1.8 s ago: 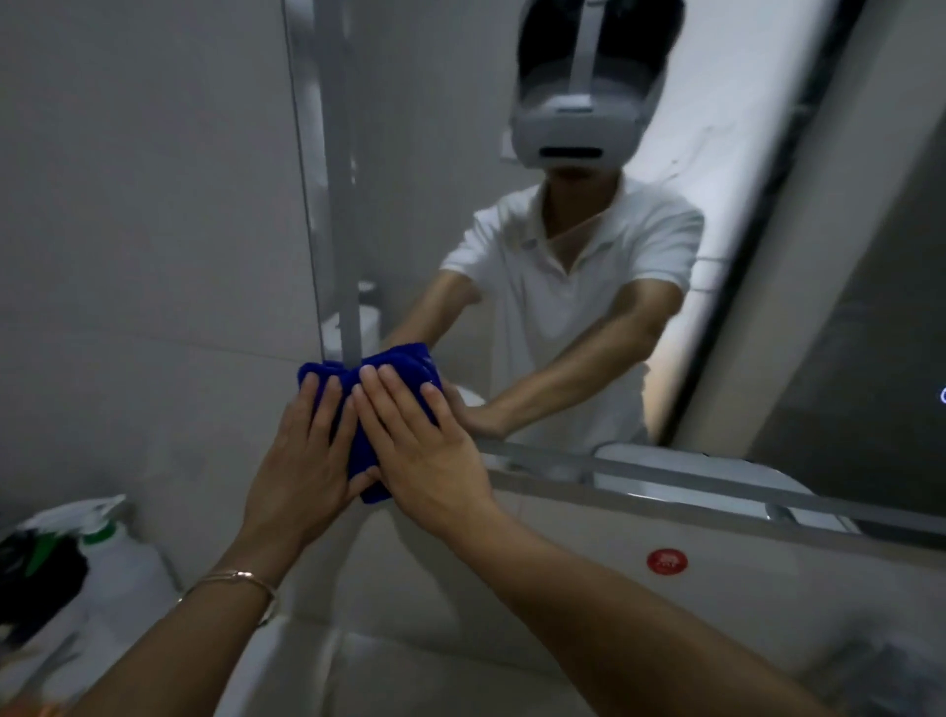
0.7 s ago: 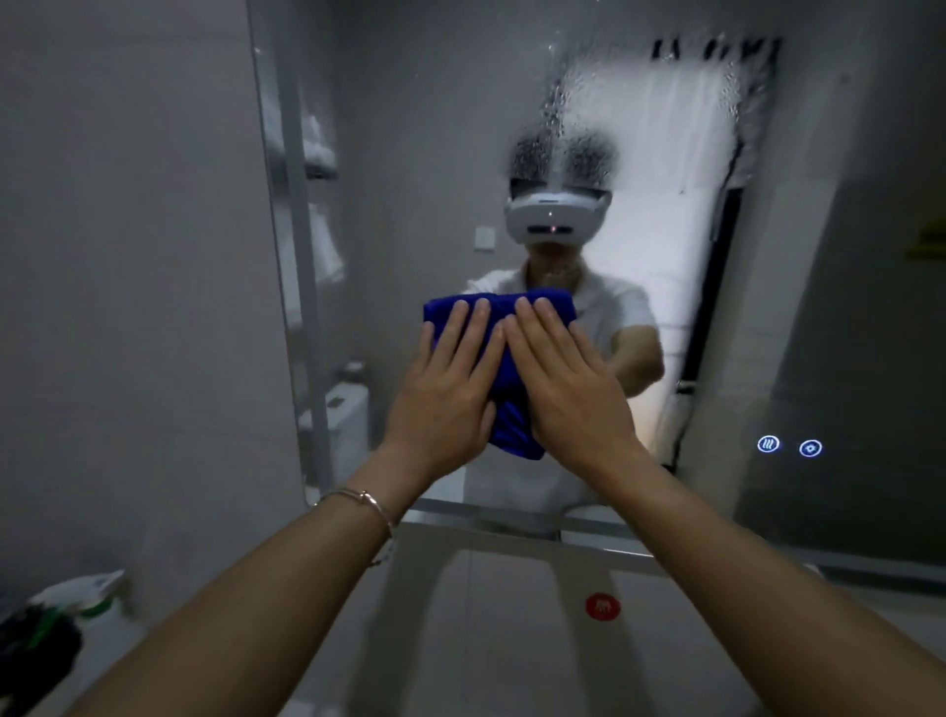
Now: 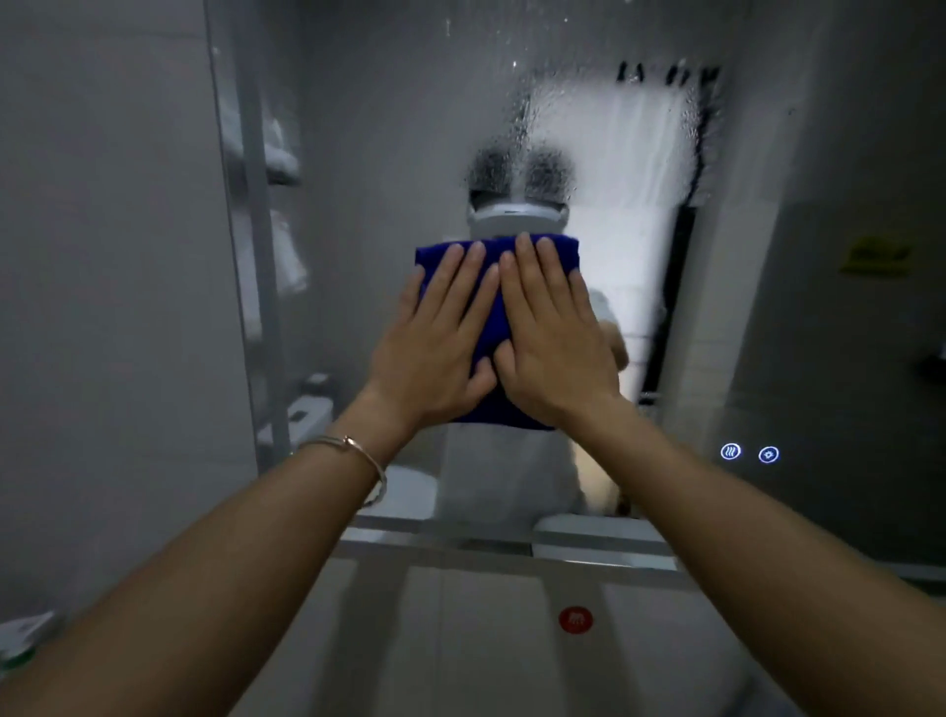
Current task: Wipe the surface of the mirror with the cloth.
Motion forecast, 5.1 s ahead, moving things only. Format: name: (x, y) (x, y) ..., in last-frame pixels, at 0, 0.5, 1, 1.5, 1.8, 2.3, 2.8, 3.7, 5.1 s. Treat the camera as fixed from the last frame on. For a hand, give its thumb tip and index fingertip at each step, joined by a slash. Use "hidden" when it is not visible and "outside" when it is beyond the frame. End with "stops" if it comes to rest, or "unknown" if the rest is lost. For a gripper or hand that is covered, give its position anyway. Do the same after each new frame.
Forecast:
blue cleaning cloth: (497, 330) (521, 480) (659, 442) (828, 521) (696, 549) (668, 416) (598, 455) (921, 468) (515, 290)
left hand: (483, 353)/(484, 268) (515, 505)/(526, 426) (663, 464)/(670, 380) (836, 545)/(862, 479) (668, 585)/(708, 520) (676, 423)/(678, 353) (596, 470)/(605, 396) (908, 473)/(935, 403) (503, 301)/(487, 216)
right hand: (507, 338)/(515, 260) (531, 503)/(542, 425) (685, 458)/(699, 388) (829, 549)/(884, 487) (673, 625)/(716, 516) (684, 420)/(704, 357) (606, 472)/(606, 406) outside (512, 279)/(508, 198)

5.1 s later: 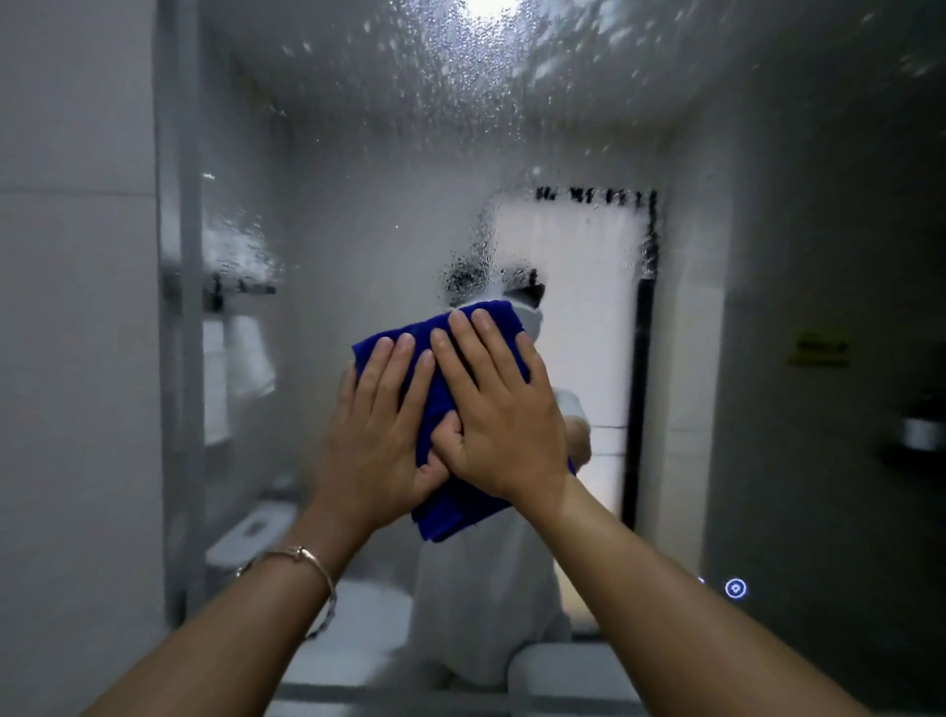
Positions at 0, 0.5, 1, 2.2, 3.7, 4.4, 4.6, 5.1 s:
blue cleaning cloth: (454, 417) (462, 414) (464, 409) (292, 373) (260, 206) (264, 404) stops
left hand: (443, 428)/(424, 347) (446, 420)/(421, 349) (443, 418)/(420, 347) (261, 399)/(242, 311) (232, 186)/(234, 119) (252, 394)/(249, 330) (253, 394)/(250, 331) (245, 392)/(248, 332)
right hand: (451, 407)/(445, 329) (450, 402)/(449, 324) (450, 401)/(449, 325) (264, 364)/(257, 286) (253, 178)/(264, 110) (273, 392)/(288, 329) (271, 394)/(286, 330) (277, 395)/(290, 338)

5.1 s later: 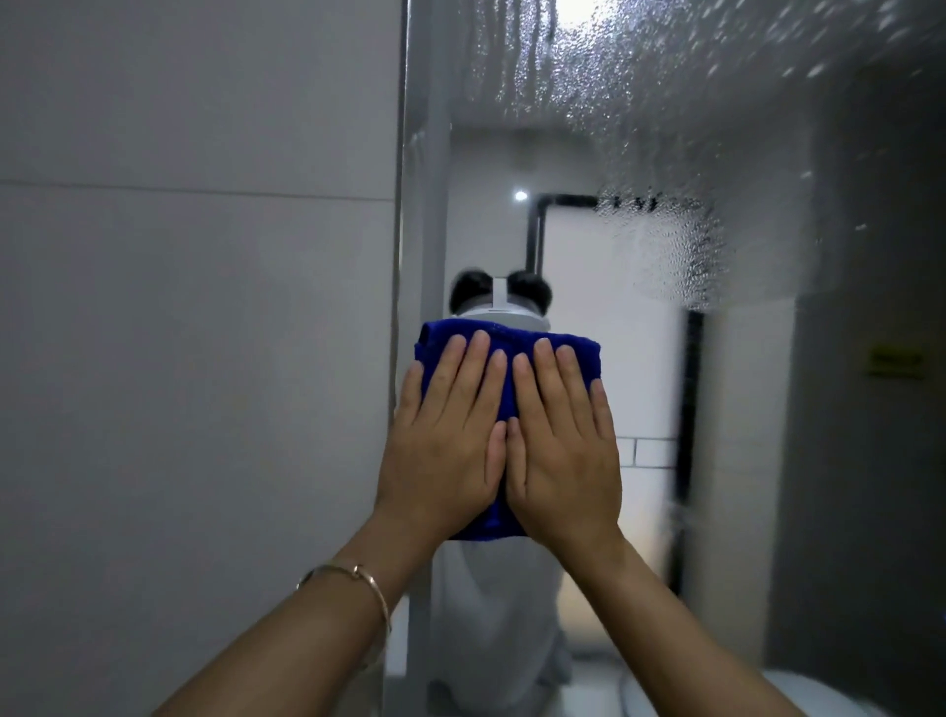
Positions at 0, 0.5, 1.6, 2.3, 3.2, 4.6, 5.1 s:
blue cleaning cloth: (506, 427) (586, 160) (905, 354) (734, 195) (730, 203) outside outside
left hand: (496, 409)/(488, 345) (593, 122)/(575, 45) (929, 341)/(914, 273) (740, 162)/(715, 93) (741, 180)/(715, 112) outside outside
right hand: (519, 412)/(527, 352) (603, 119)/(607, 56) (931, 341)/outside (778, 155)/(768, 85) (761, 178)/(763, 107) outside outside

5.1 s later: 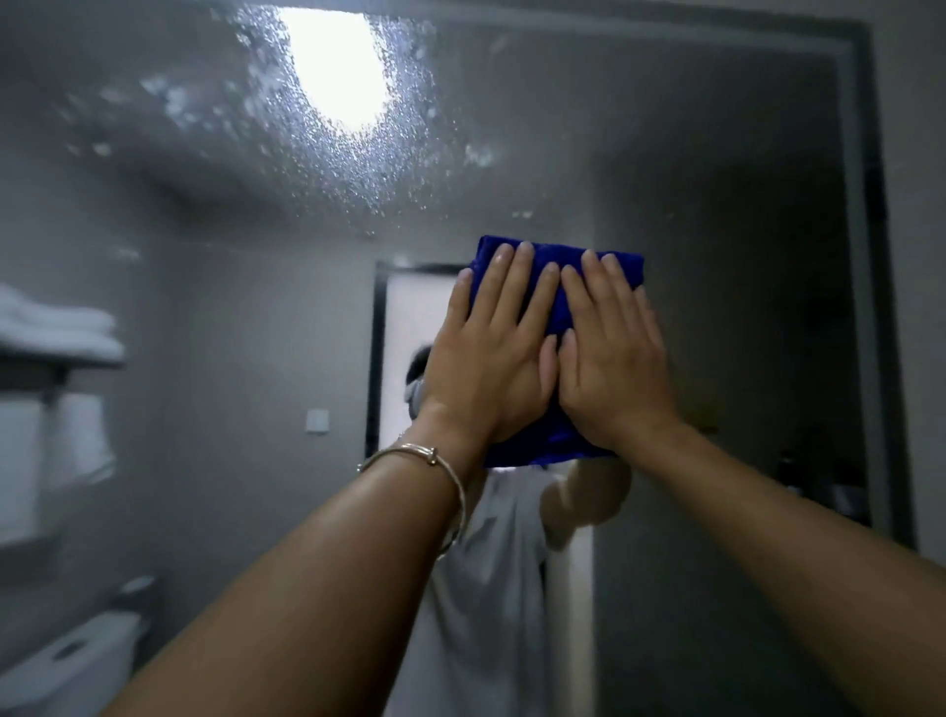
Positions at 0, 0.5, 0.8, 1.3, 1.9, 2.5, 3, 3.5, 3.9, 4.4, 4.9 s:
blue cleaning cloth: (551, 352) (334, 294) (261, 299) (334, 308) (679, 307) (827, 450) (634, 439) (716, 291) (805, 334) (842, 486) (823, 682)
left hand: (550, 334)/(538, 269) (316, 273)/(313, 202) (241, 275)/(238, 206) (333, 286)/(315, 223) (704, 290)/(673, 228) (843, 445)/(816, 375) (637, 431)/(625, 360) (742, 272)/(710, 204) (826, 321)/(796, 262) (851, 480)/(827, 411) (823, 695)/(810, 606)
right hand: (566, 327)/(573, 265) (326, 264)/(350, 208) (244, 266)/(275, 203) (343, 286)/(352, 229) (707, 288)/(700, 229) (846, 442)/(866, 382) (641, 435)/(651, 367) (741, 267)/(734, 209) (839, 317)/(834, 262) (859, 479)/(875, 417) (831, 690)/(844, 610)

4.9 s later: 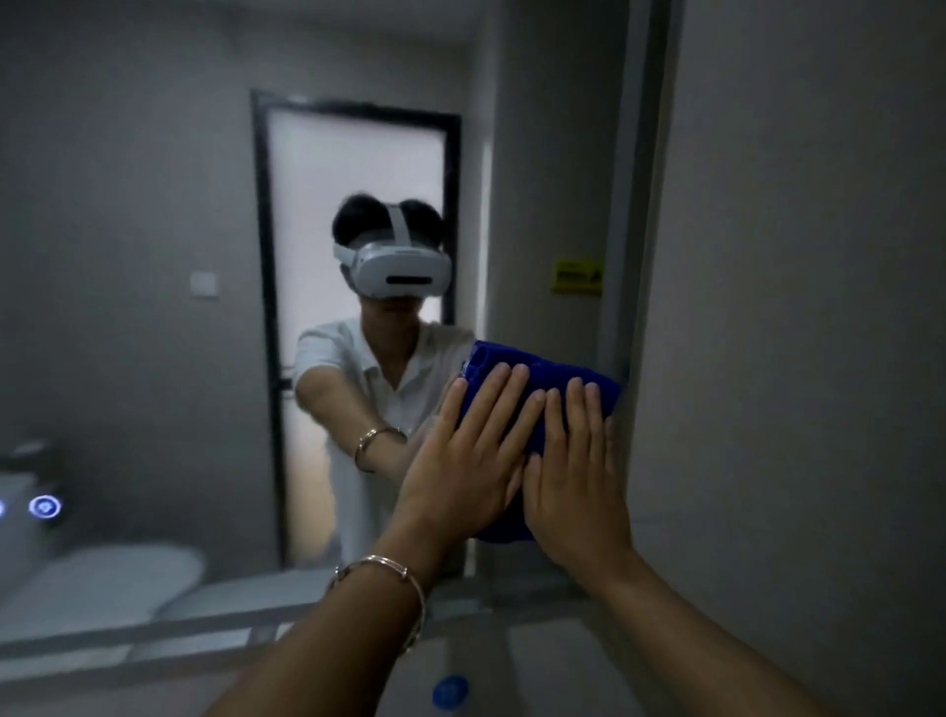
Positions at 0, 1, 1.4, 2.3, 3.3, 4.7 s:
blue cleaning cloth: (531, 441) (351, 603) (64, 626) outside outside outside
left hand: (528, 449)/(533, 384) (293, 635)/(343, 588) outside/(30, 591) outside outside outside
right hand: (538, 447)/(562, 387) (353, 670)/(373, 573) (69, 695)/(96, 573) outside outside outside

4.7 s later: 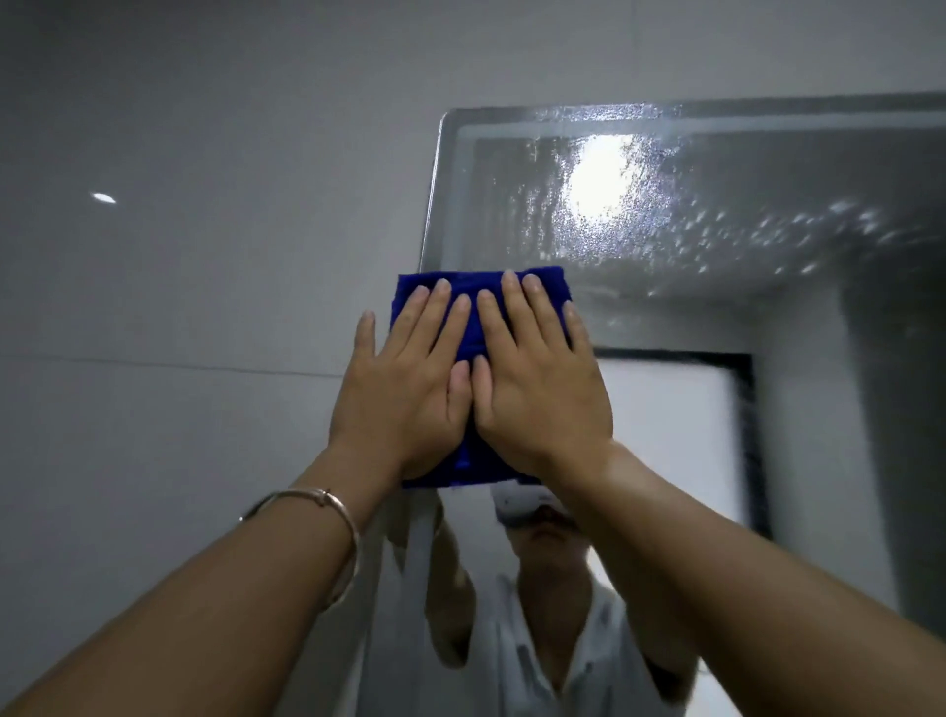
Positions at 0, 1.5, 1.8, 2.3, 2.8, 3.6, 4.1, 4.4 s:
blue cleaning cloth: (479, 375) (617, 289) (642, 347) (711, 468) (750, 299) (857, 432) (907, 297) outside
left hand: (462, 362)/(455, 305) (617, 265)/(598, 205) (636, 329)/(612, 272) (702, 452)/(681, 379) (758, 273)/(733, 210) (870, 421)/(821, 342) (927, 274)/(891, 205) outside
right hand: (479, 355)/(491, 299) (628, 261)/(631, 203) (653, 324)/(659, 263) (722, 451)/(731, 374) (782, 271)/(769, 212) (889, 421)/(871, 339) outside/(933, 214) outside

